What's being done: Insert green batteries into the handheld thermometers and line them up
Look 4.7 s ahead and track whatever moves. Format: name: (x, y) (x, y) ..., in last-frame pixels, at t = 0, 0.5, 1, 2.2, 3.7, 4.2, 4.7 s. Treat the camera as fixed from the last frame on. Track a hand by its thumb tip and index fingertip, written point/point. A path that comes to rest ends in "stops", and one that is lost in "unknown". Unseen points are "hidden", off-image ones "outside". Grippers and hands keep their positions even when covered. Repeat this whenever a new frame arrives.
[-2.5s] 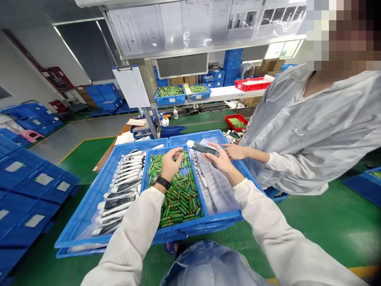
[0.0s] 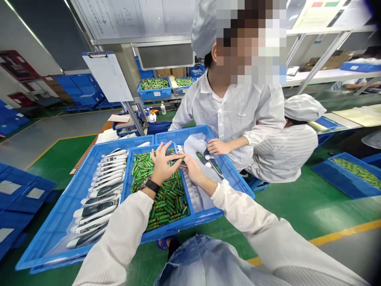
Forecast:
gray and white handheld thermometer: (183, 163) (182, 152) (190, 151) (188, 152) (188, 153) (198, 156) (209, 167)
green battery: (180, 160) (187, 156) (190, 162) hidden hidden hidden hidden
left hand: (181, 160)/(182, 157) (171, 156)/(170, 155) (168, 179)/(173, 175) (181, 163)/(183, 158) (187, 168)/(185, 158) (176, 172)/(176, 172) (174, 180)/(177, 179)
right hand: (184, 157)/(178, 154) (187, 156)/(186, 152) (189, 161)/(190, 155) (185, 156)/(188, 153) (185, 156)/(184, 155) (195, 159)/(200, 156) (204, 157)/(206, 155)

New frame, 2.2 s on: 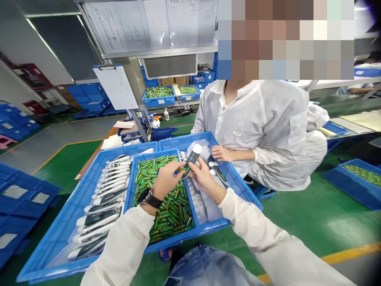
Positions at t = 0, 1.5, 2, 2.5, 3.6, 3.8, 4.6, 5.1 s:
gray and white handheld thermometer: (192, 160) (192, 161) (202, 163) (213, 174) hidden hidden hidden hidden
gray and white handheld thermometer: hidden hidden hidden hidden hidden (191, 157) (192, 156) (190, 167)
green battery: hidden hidden hidden hidden hidden hidden (161, 164) (175, 171)
left hand: (185, 171)/(187, 166) (191, 176)/(189, 166) (180, 180)/(179, 180) (177, 189)/(181, 187) unknown
right hand: (189, 164)/(192, 161) (189, 164)/(188, 163) (199, 167)/(204, 163) (208, 165)/(210, 163) (190, 170)/(189, 168) (193, 157)/(194, 154) (198, 151)/(199, 152) (193, 152)/(188, 154)

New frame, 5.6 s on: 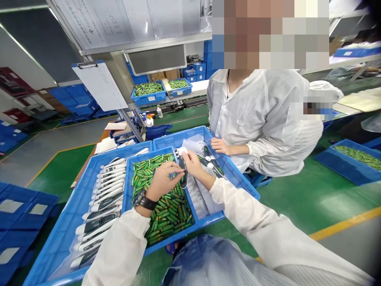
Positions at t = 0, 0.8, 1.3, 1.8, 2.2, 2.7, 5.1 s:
gray and white handheld thermometer: (183, 168) (185, 169) (186, 162) (185, 163) (181, 165) (185, 158) hidden
green battery: (174, 175) (181, 168) (184, 165) (183, 168) hidden hidden hidden
green battery: hidden hidden hidden hidden (172, 170) (180, 164) hidden
left hand: (183, 172)/(185, 171) (191, 188)/(188, 171) (182, 174)/(183, 167) (183, 195)/(181, 194) (178, 171)/(178, 168) (181, 172)/(181, 169) unknown
right hand: (183, 152)/(180, 157) (186, 151)/(185, 159) (192, 144)/(187, 151) (190, 145)/(187, 152) (187, 147)/(185, 153) (193, 144)/(186, 150) unknown

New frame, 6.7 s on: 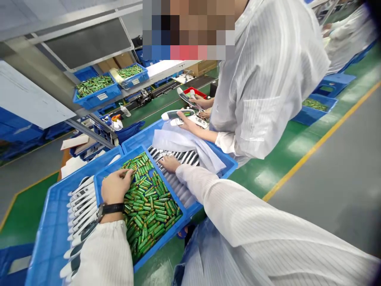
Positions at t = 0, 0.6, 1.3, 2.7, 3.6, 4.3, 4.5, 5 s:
gray and white handheld thermometer: hidden (164, 143) (161, 152) (163, 152) (161, 155) (166, 150) (170, 146) hidden
green battery: (129, 172) (123, 167) (152, 167) (161, 159) hidden hidden hidden hidden
green battery: hidden hidden hidden hidden (154, 165) (165, 155) (167, 153) hidden
left hand: (130, 169)/(128, 171) (129, 162)/(129, 161) (158, 165)/(156, 163) (155, 176)/(153, 173) (153, 165)/(153, 161) (164, 165)/(164, 155) (161, 165)/(156, 154) (149, 175)/(144, 169)
right hand: (164, 163)/(161, 161) (160, 134)/(166, 131) (160, 135)/(165, 144) (167, 130)/(169, 139) (161, 135)/(165, 144) (165, 131)/(168, 141) (166, 127)/(172, 130) (184, 140)/(182, 135)

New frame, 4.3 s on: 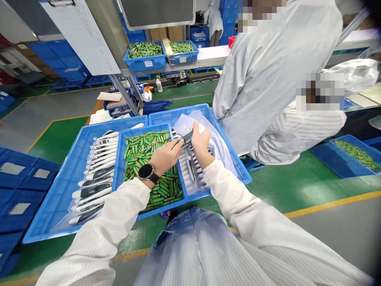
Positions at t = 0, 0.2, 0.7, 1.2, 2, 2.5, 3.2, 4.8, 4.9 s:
gray and white handheld thermometer: hidden hidden hidden hidden (189, 151) (190, 133) (208, 147) hidden hidden
left hand: (183, 151)/(185, 142) (180, 150)/(178, 138) (164, 153)/(161, 146) (169, 159)/(165, 150) (170, 163)/(166, 158) (166, 145)/(169, 139) (165, 152)/(168, 150) (162, 141)/(165, 138) (162, 140)/(165, 137)
right hand: (196, 120)/(193, 130) (199, 117)/(201, 122) (205, 136)/(205, 131) (189, 161)/(186, 156) (191, 150)/(190, 144) (191, 125)/(196, 123) (205, 137)/(207, 134) unknown

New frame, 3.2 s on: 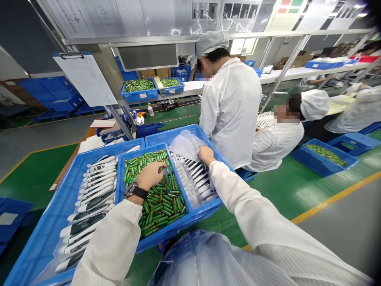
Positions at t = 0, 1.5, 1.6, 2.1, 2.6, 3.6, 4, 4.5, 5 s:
gray and white handheld thermometer: hidden hidden (177, 150) (170, 161) (171, 160) (167, 160) (165, 161) (171, 156) (170, 154)
green battery: hidden hidden hidden (157, 157) (158, 157) (159, 156) (156, 156) (165, 151) (163, 150)
left hand: (164, 171)/(167, 168) (162, 160)/(164, 157) (162, 159)/(165, 156) (161, 159)/(161, 154) (162, 160)/(167, 158) (164, 158)/(156, 148) (164, 157)/(156, 151) (164, 173)/(163, 172) (166, 170)/(165, 170)

